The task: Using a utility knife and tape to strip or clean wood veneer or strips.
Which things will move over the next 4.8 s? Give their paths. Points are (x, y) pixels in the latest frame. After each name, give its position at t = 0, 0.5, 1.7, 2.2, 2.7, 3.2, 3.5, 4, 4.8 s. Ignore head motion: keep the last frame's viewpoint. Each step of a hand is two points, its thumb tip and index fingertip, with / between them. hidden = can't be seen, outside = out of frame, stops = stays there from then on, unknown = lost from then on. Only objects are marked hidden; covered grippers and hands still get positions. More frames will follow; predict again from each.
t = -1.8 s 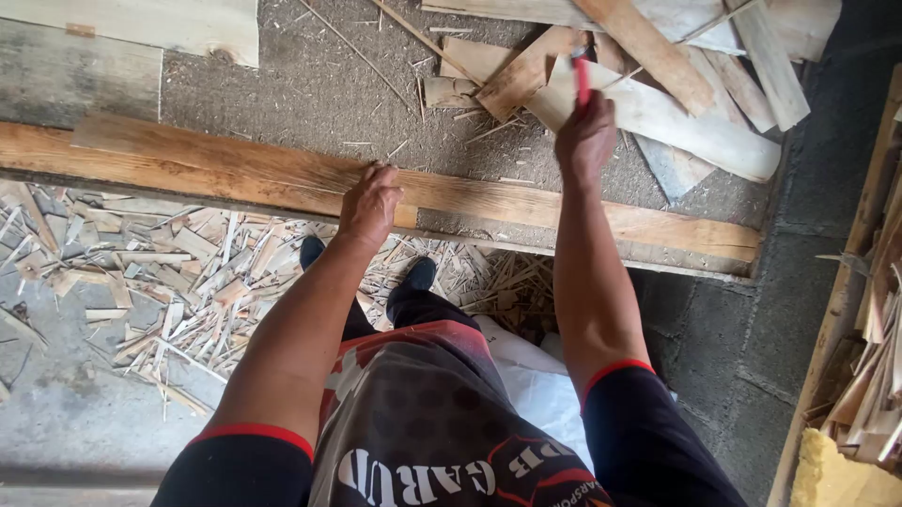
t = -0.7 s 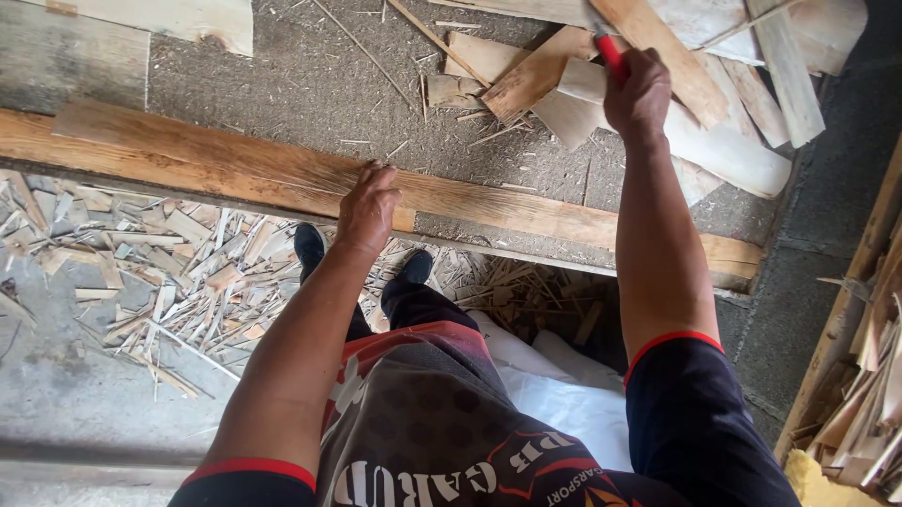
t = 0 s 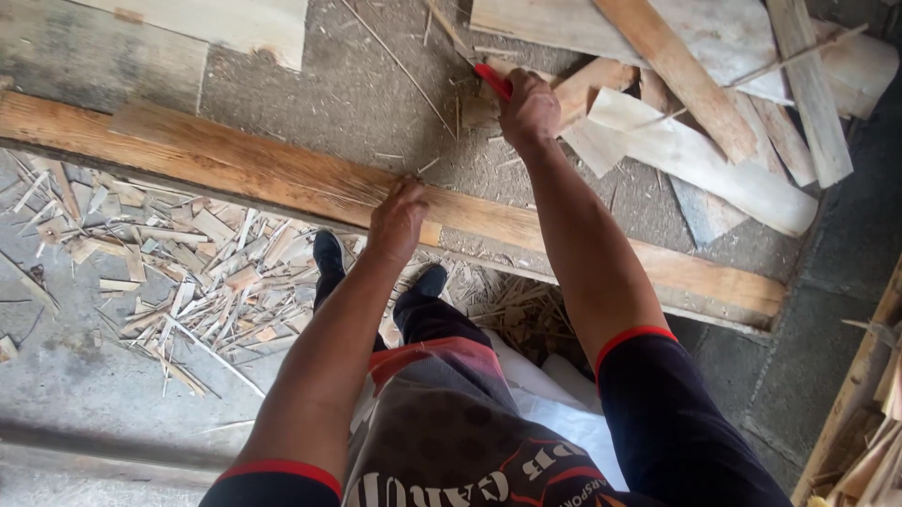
red utility knife: (490, 77) (511, 52) (464, 243) (459, 237) stops
long tan veneer strip: (440, 206) (437, 197) (466, 198) stops
thin wooden stick: (448, 27) (475, 29) (464, 161) (455, 167) (457, 173) (459, 177) (458, 178) (456, 177) (456, 171)
left hand: (419, 207)/(423, 210) (428, 204)/(422, 210) (429, 198)/(434, 203) (417, 193)/(448, 187) (412, 189)/(449, 184) (417, 189)/(451, 186) (410, 189)/(449, 184) (418, 187)/(445, 184) (426, 196)/(439, 187)
right hand: (499, 86)/(507, 72) (514, 73)/(516, 82) (440, 250)/(441, 251) stops

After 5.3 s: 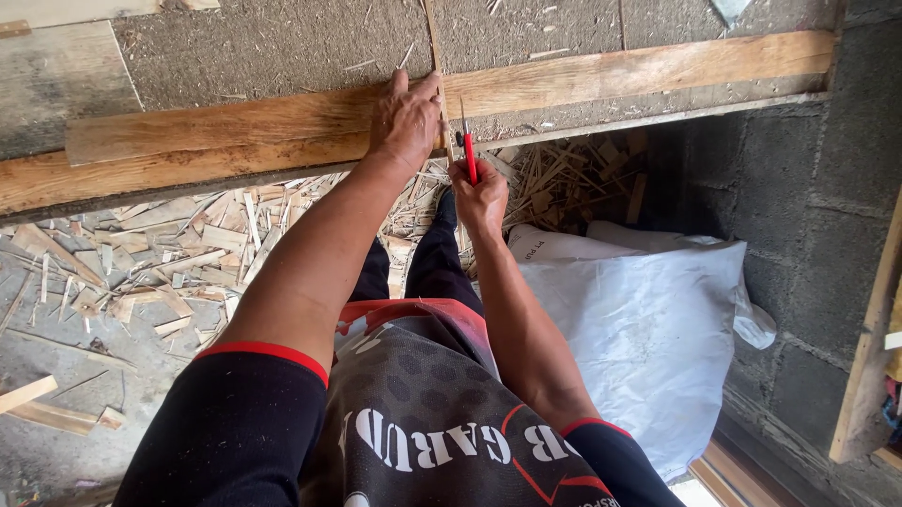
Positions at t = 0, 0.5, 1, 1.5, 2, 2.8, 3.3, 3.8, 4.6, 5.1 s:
red utility knife: (469, 152) (480, 132) (455, 109) (453, 112) (456, 137) (466, 128) (455, 104) (458, 155) (454, 114) (456, 130)
left hand: (443, 104)/(437, 80) (438, 122)/(439, 85) (441, 124)/(436, 115) (421, 125)/(426, 133) (442, 125)/(442, 123) (441, 118)/(445, 108) (431, 101)/(439, 76) (441, 123)/(443, 113) (438, 120)/(444, 104) (439, 116)/(443, 102)
right hand: (453, 169)/(456, 169) (476, 152)/(487, 132) (465, 139)/(460, 104) (466, 137)/(456, 110) (470, 166)/(460, 137) (475, 160)/(470, 124) (469, 125)/(461, 104) (470, 173)/(459, 151) (469, 138)/(460, 106) (468, 144)/(457, 123)

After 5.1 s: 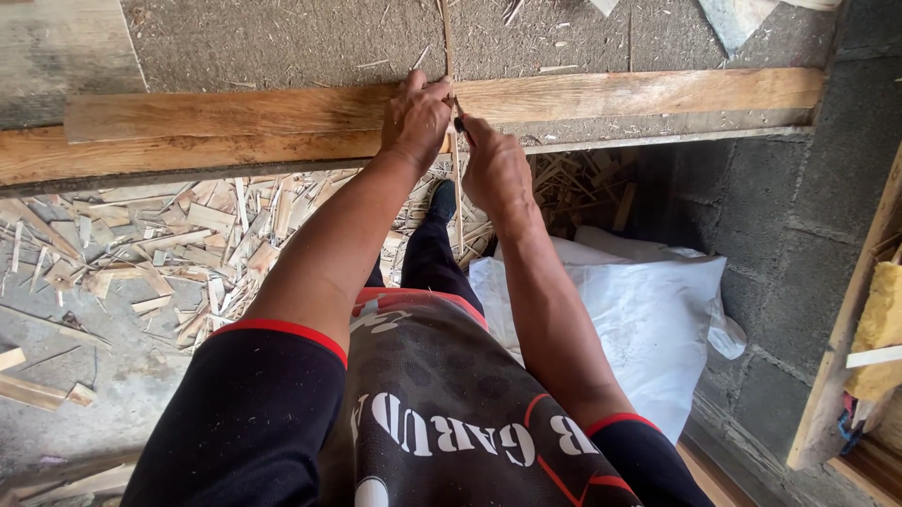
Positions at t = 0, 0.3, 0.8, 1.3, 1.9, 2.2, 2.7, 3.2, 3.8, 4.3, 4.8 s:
red utility knife: (461, 123) (463, 152) (491, 188) (653, 22) (471, 103) (457, 79) (453, 70) (456, 72) (449, 100) (453, 108) (452, 61)
long tan veneer strip: (459, 101) (459, 101) (459, 101) (469, 99) (451, 62) (445, 62) stops
thin wooden stick: (450, 76) (450, 84) (452, 78) (567, 31) hidden hidden hidden hidden hidden hidden hidden
left hand: (441, 109)/(446, 95) (440, 116)/(446, 94) (444, 115)/(449, 107) (450, 123)/(452, 92) (428, 77)/(437, 67) (423, 73)/(439, 57) (434, 68)/(433, 70) (437, 61)/(435, 63) (432, 62)/(435, 49) stops
right hand: (472, 137)/(462, 116) (475, 170)/(464, 151) (468, 209)/(505, 182) (623, 31)/(663, 1) (477, 125)/(480, 85) (466, 112)/(464, 72) (462, 94)/(461, 62) (468, 87)/(455, 70) (458, 127)/(453, 97) (467, 130)/(461, 97) (463, 88)/(459, 54)

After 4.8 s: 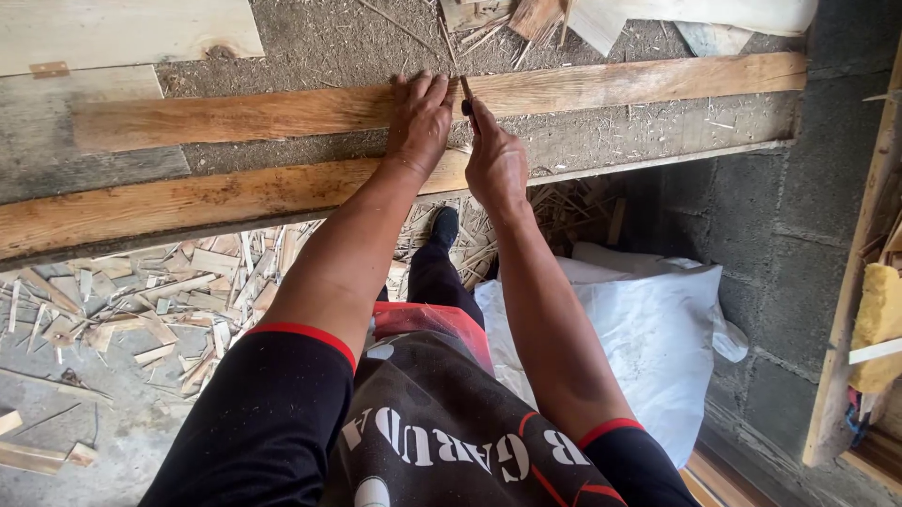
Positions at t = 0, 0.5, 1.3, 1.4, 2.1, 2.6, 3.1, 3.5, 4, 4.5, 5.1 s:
red utility knife: (469, 107) (468, 111) (467, 126) (471, 135) (474, 104) (469, 102) (480, 143) (524, 190) (564, 217) (592, 200) (586, 204)
brown veneer piece: hidden hidden hidden hidden hidden hidden (281, 112) (306, 114) (320, 54) (563, 93) (563, 93)
left hand: (446, 108)/(450, 96) (441, 106)/(452, 81) (449, 105)/(449, 100) (453, 100)/(449, 87) (447, 104)/(454, 81) (448, 100)/(456, 73) (460, 102)/(457, 92) (458, 103)/(457, 76) (401, 42)/(433, 23) (476, 109)/(468, 106) (468, 150)/(471, 148)
right hand: (480, 131)/(475, 101) (476, 127)/(472, 97) (482, 148)/(472, 127) (482, 158)/(476, 134) (483, 126)/(478, 95) (492, 130)/(476, 91) (498, 177)/(484, 137) (526, 213)/(543, 173) (565, 236)/(581, 201) (585, 217)/(596, 192) (580, 219)/(584, 203)

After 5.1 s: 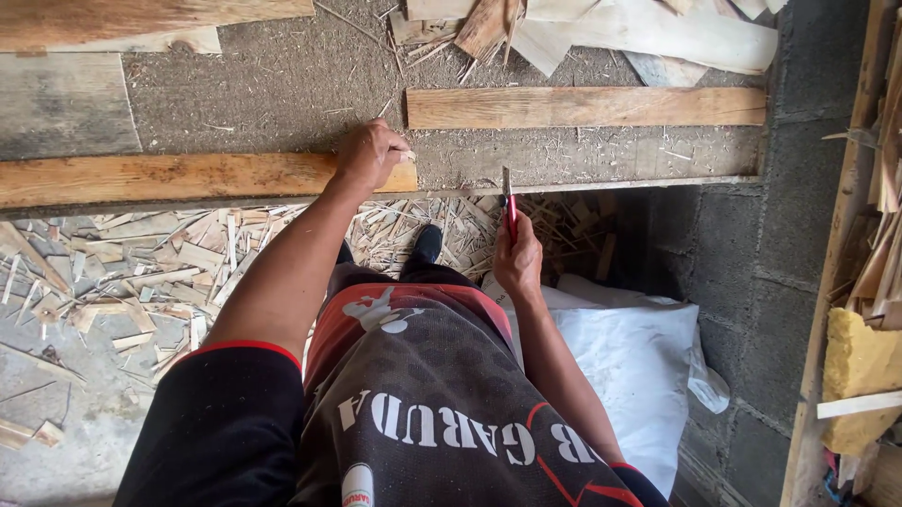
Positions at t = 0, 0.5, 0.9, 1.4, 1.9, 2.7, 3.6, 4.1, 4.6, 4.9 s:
red utility knife: (509, 211) (473, 212) (473, 213) (458, 192) (442, 172) (450, 183) (446, 161) (455, 186) (479, 238) (483, 242)
left hand: (404, 154)/(408, 152) (418, 157)/(402, 158) (421, 166)/(422, 156) (414, 177)/(430, 155) (418, 185)/(431, 148) (419, 175)/(433, 145) (411, 174)/(435, 137) (429, 169)/(428, 139) (429, 145)/(430, 153) (413, 132)/(421, 128)
right hand: (502, 226)/(509, 211) (476, 231)/(482, 210) (472, 232)/(477, 207) (464, 215)/(467, 182) (448, 199)/(446, 164) (462, 210)/(454, 180) (461, 196)/(451, 155) (464, 214)/(456, 184) (479, 252)/(482, 220) (485, 258)/(486, 227)

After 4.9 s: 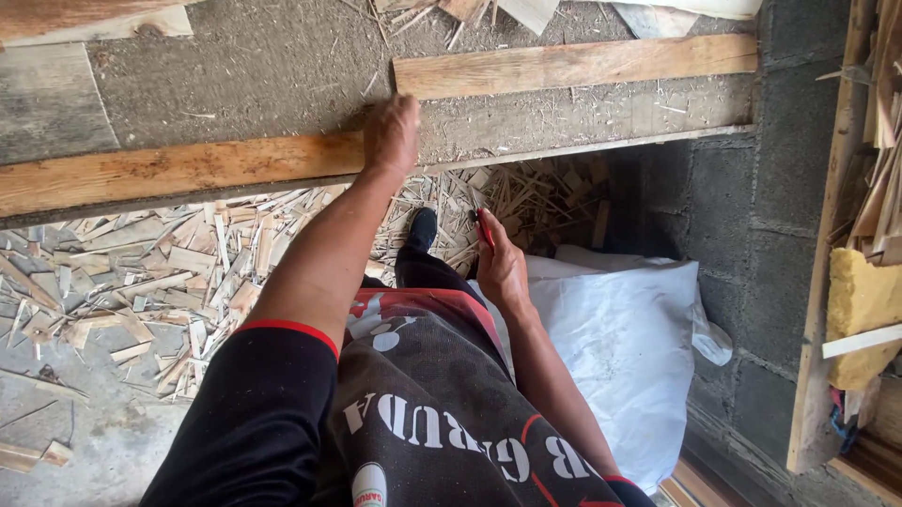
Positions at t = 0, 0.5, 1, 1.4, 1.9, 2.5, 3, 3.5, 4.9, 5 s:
red utility knife: (483, 228) (497, 179) (492, 137) (491, 148) (479, 123) (483, 118) (481, 123) (483, 122) (491, 132) (490, 132)
long tan veneer strip: (578, 63) (578, 63) (589, 61) (580, 64) (591, 95) (576, 127) (565, 128) (560, 126) (607, 110) (605, 111)
left hand: (401, 121)/(409, 116) (369, 92)/(372, 85) (394, 96)/(386, 88) (347, 122)/(345, 116) (374, 142)/(371, 137) (393, 152)/(386, 146) (396, 154)/(379, 140) (394, 153)/(393, 129) (393, 161)/(386, 129) (394, 164)/(386, 131)
right hand: (486, 244)/(485, 212) (495, 191)/(503, 189) (487, 151)/(494, 153) (483, 164)/(490, 166) (479, 138)/(486, 132) (496, 128)/(492, 110) (496, 132)/(489, 113) (499, 133)/(488, 111) (506, 142)/(496, 111) (507, 142)/(495, 111)

